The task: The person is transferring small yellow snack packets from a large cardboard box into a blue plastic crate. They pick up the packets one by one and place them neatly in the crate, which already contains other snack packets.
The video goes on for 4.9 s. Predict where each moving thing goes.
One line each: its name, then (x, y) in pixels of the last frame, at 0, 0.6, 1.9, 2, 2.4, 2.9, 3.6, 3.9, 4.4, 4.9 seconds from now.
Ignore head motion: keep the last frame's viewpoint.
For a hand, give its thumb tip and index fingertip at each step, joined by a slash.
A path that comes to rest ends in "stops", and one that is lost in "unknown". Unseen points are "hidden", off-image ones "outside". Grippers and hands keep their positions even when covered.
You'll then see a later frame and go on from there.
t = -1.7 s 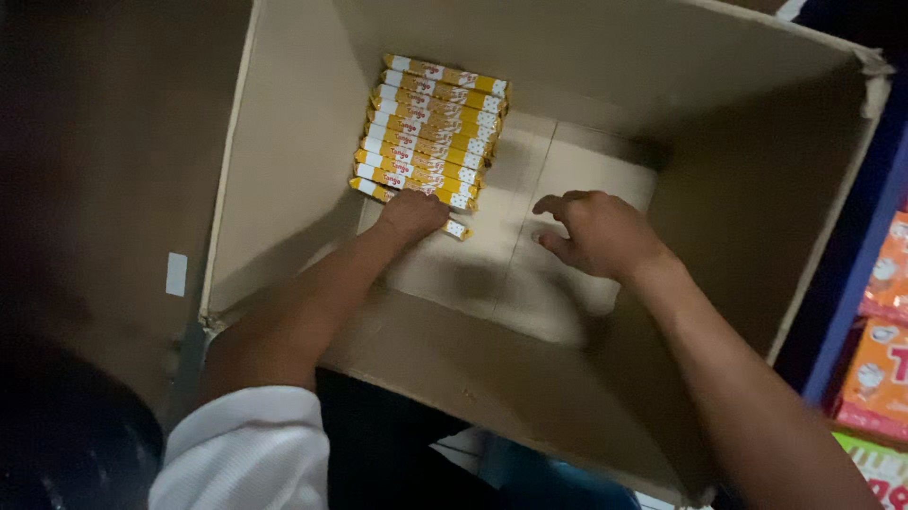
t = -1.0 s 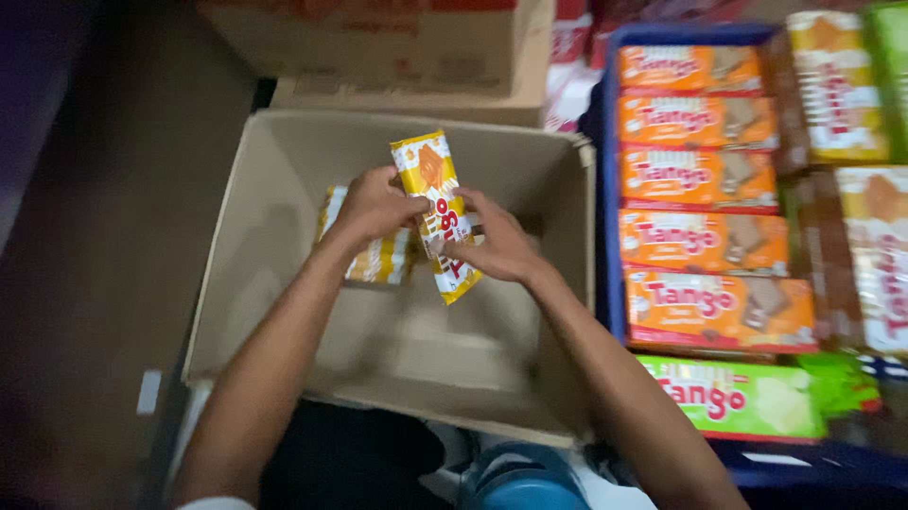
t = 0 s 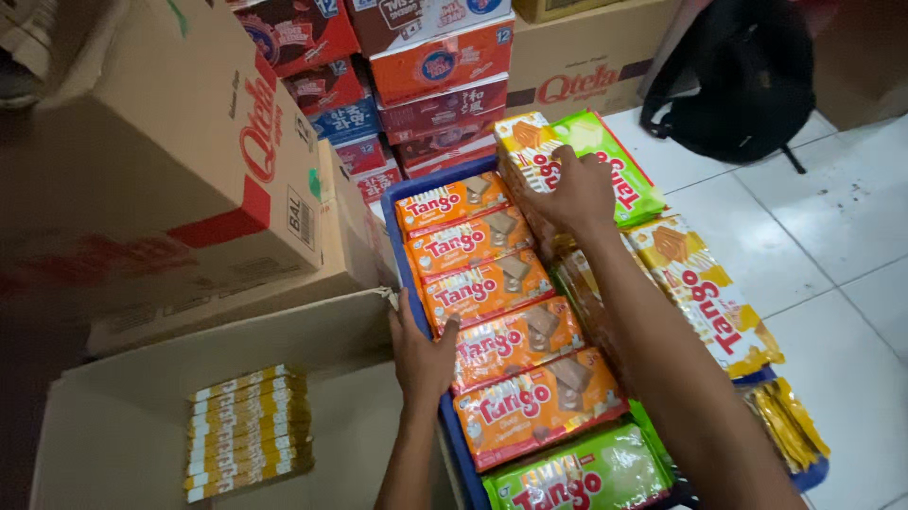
yellow Tango wafer packet: (542, 167) (549, 174) hidden hidden hidden hidden hidden hidden (558, 182) (558, 182)
yellow Tango wafer packet: (250, 478) (250, 478) (250, 478) (250, 478) (250, 481) (252, 477) (256, 489) (269, 483) (301, 414) (501, 336)
left hand: (457, 319)/(404, 289) (458, 319)/(405, 290) (248, 486)/(250, 470) (246, 488)/(254, 478) (258, 480)/(264, 471) (264, 479)/(269, 469) (271, 494)/(282, 479) (262, 483)/(266, 446) (273, 408)/(221, 363) (452, 452)/(439, 401)
right hand: (519, 191)/(556, 158) (534, 203)/(558, 184) (336, 457)/(338, 431) (353, 463)/(346, 439) (343, 458)/(337, 430) (349, 451)/(345, 424) (355, 439)/(356, 416) (337, 434)/(343, 407) (305, 472)/(293, 366) (513, 394)/(495, 305)

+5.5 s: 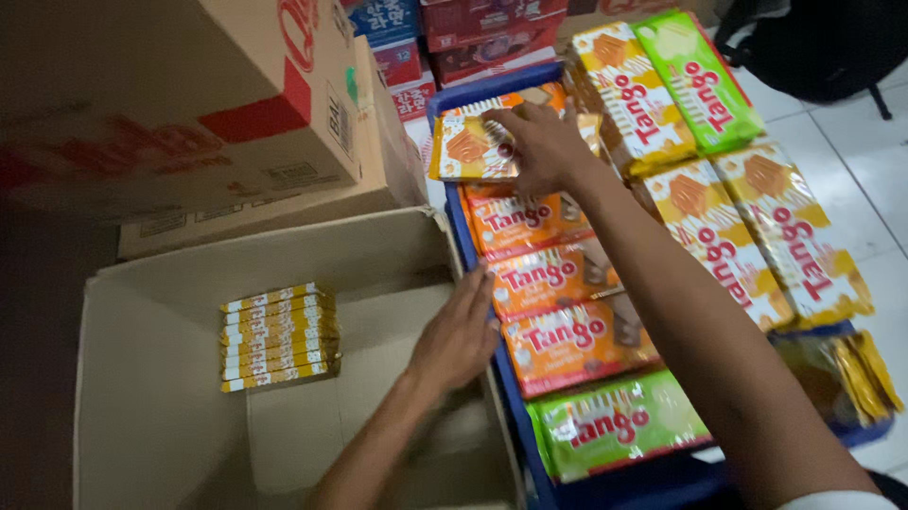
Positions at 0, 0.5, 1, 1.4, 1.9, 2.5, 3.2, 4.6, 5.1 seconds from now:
yellow Tango wafer packet: (511, 146) (518, 116) (511, 113) (513, 119) (514, 114) (521, 110) (515, 101) stops
yellow Tango wafer packet: (278, 377) (278, 377) (278, 377) (278, 377) (278, 377) (278, 377) (273, 366) (306, 310) (496, 190)
left hand: (492, 325)/(492, 277) (503, 326)/(494, 280) (503, 329)/(494, 278) (503, 328)/(497, 283) (499, 330)/(495, 281) (499, 329)/(496, 277) (276, 369)/(279, 362) (313, 301)/(289, 273) (489, 306)/(472, 262)
right hand: (489, 187)/(485, 113) (500, 151)/(478, 91) (501, 144)/(471, 82) (509, 153)/(475, 90) (438, 147)/(432, 110) (443, 148)/(442, 118) (343, 332)/(348, 332) (313, 353)/(307, 261) (493, 231)/(469, 153)

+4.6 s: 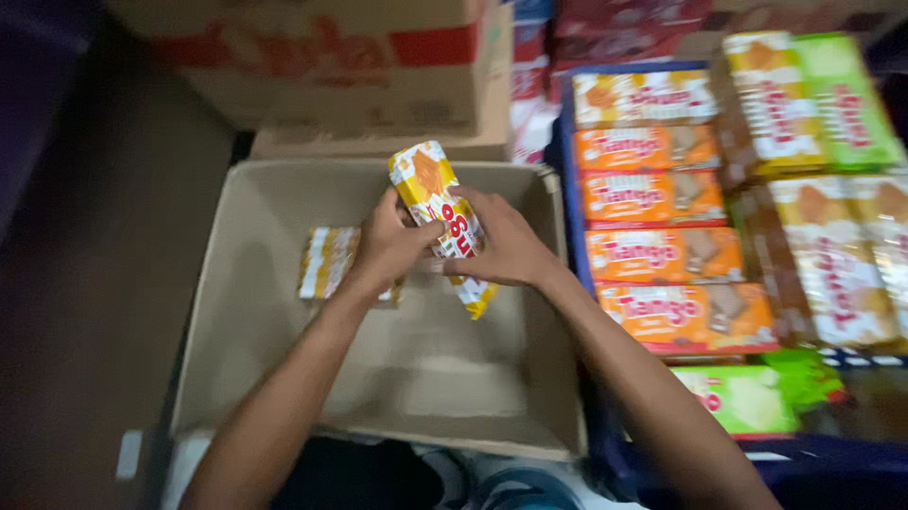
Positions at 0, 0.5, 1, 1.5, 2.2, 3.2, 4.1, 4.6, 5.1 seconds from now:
yellow Tango wafer packet: (443, 227) (631, 159) (650, 147) stops
yellow Tango wafer packet: hidden (362, 287) (362, 287) (362, 287) (362, 287) (348, 298) (370, 300) (425, 235) (606, 186)
left hand: (441, 225)/(417, 200) (599, 268)/(584, 227) (599, 273)/(586, 226) (598, 274)/(585, 227) (594, 274)/(587, 224) (356, 305)/(363, 298) (369, 307)/(368, 296) (426, 231)/(403, 207) (589, 305)/(569, 262)
right hand: (439, 267)/(449, 186) (617, 200)/(615, 122) (644, 172)/(618, 120) (647, 178)/(629, 126) (601, 184)/(595, 151) (435, 299)/(444, 302) (442, 280)/(442, 268) (437, 271)/(444, 197) (620, 243)/(616, 147)

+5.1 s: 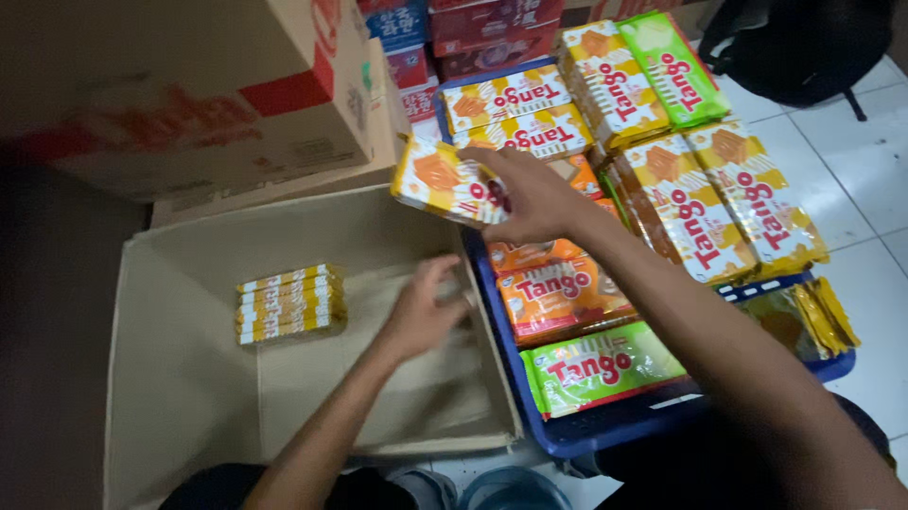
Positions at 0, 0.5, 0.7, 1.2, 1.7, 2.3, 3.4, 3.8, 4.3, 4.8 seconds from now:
yellow Tango wafer packet: (468, 184) (532, 189) (543, 189) stops
yellow Tango wafer packet: (289, 330) (289, 330) (289, 330) (289, 330) (289, 330) (281, 326) (309, 326) (321, 261) (505, 223) (557, 241)
left hand: (475, 294)/(456, 259) (485, 320)/(482, 270) (484, 324)/(482, 271) (483, 325)/(482, 270) (426, 325)/(441, 290) (288, 331)/(288, 328) (313, 326)/(303, 315) (317, 260)/(305, 246) (459, 333)/(456, 299) (474, 356)/(478, 309)
right hand: (483, 232)/(456, 149) (542, 215)/(510, 173) (552, 222)/(522, 172) (548, 216)/(519, 172) (450, 254)/(456, 247) (364, 314)/(365, 308) (360, 293)/(358, 276) (327, 298)/(336, 232) (504, 270)/(489, 197) (573, 277)/(536, 226)

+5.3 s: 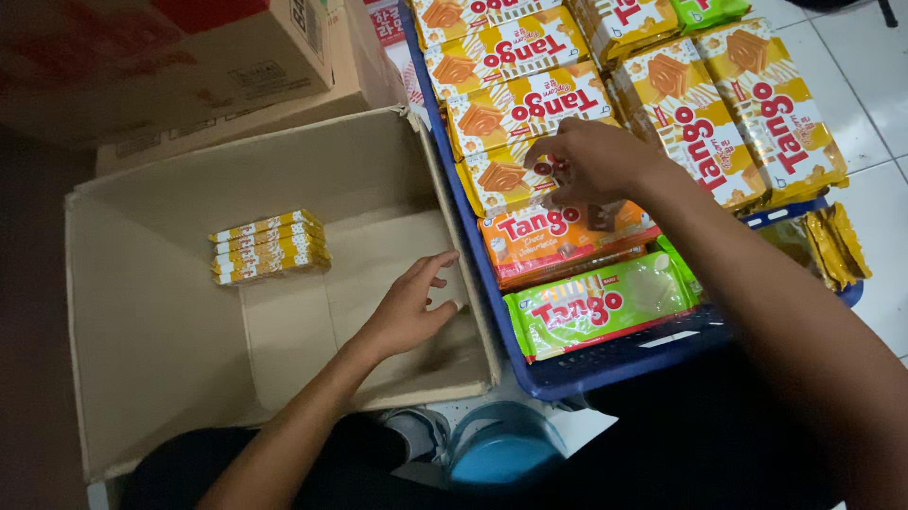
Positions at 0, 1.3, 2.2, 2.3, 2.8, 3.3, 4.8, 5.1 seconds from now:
yellow Tango wafer packet: (546, 167) (546, 166) (539, 190) stops
bunch of yellow Tango wafer packets: (270, 261) (270, 261) (268, 266) (262, 262) (262, 260) (262, 265) (284, 279) (287, 288)
left hand: (451, 305)/(456, 256) (489, 314)/(505, 270) (278, 284)/(281, 263) (281, 282)/(285, 263) (283, 266)/(282, 263) (282, 274)/(285, 263) (271, 270)/(274, 284) (297, 309)/(287, 275)
right hand: (552, 202)/(529, 162) (484, 237)/(479, 215) (370, 259)/(375, 254) (365, 260)/(371, 252) stops

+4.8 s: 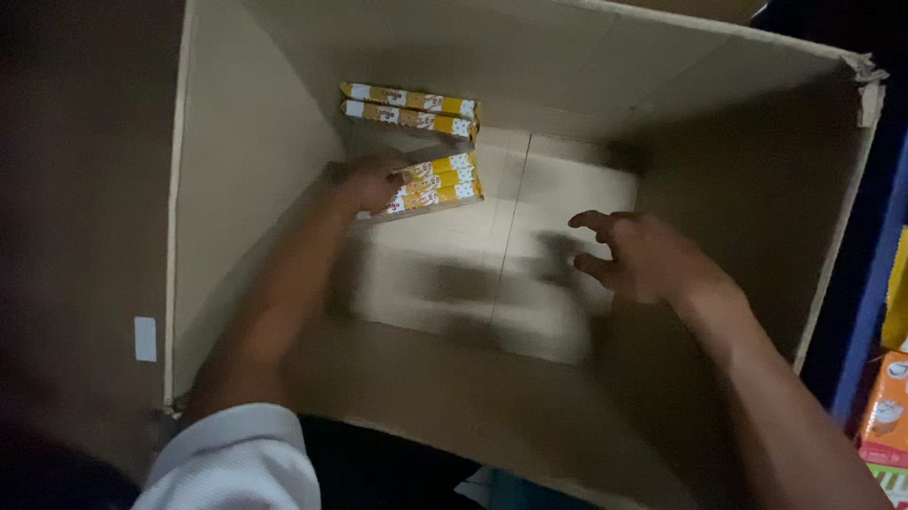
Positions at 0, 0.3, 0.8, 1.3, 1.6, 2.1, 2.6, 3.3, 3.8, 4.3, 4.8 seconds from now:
bunch of yellow Tango wafer packets: (418, 187) (412, 193) (463, 206) outside outside outside outside outside outside outside hidden
left hand: (405, 166)/(399, 182) (412, 221)/(413, 172) (474, 232)/(461, 196) (901, 347)/(764, 262) outside outside outside/(906, 491) outside/(849, 444) (660, 326)/(656, 293) (390, 142)/(406, 109) (424, 113)/(414, 123)
right hand: (580, 256)/(577, 223) (576, 255)/(575, 225) (591, 204)/(596, 230) outside outside outside outside outside outside (576, 260)/(577, 235) (556, 227)/(548, 213)

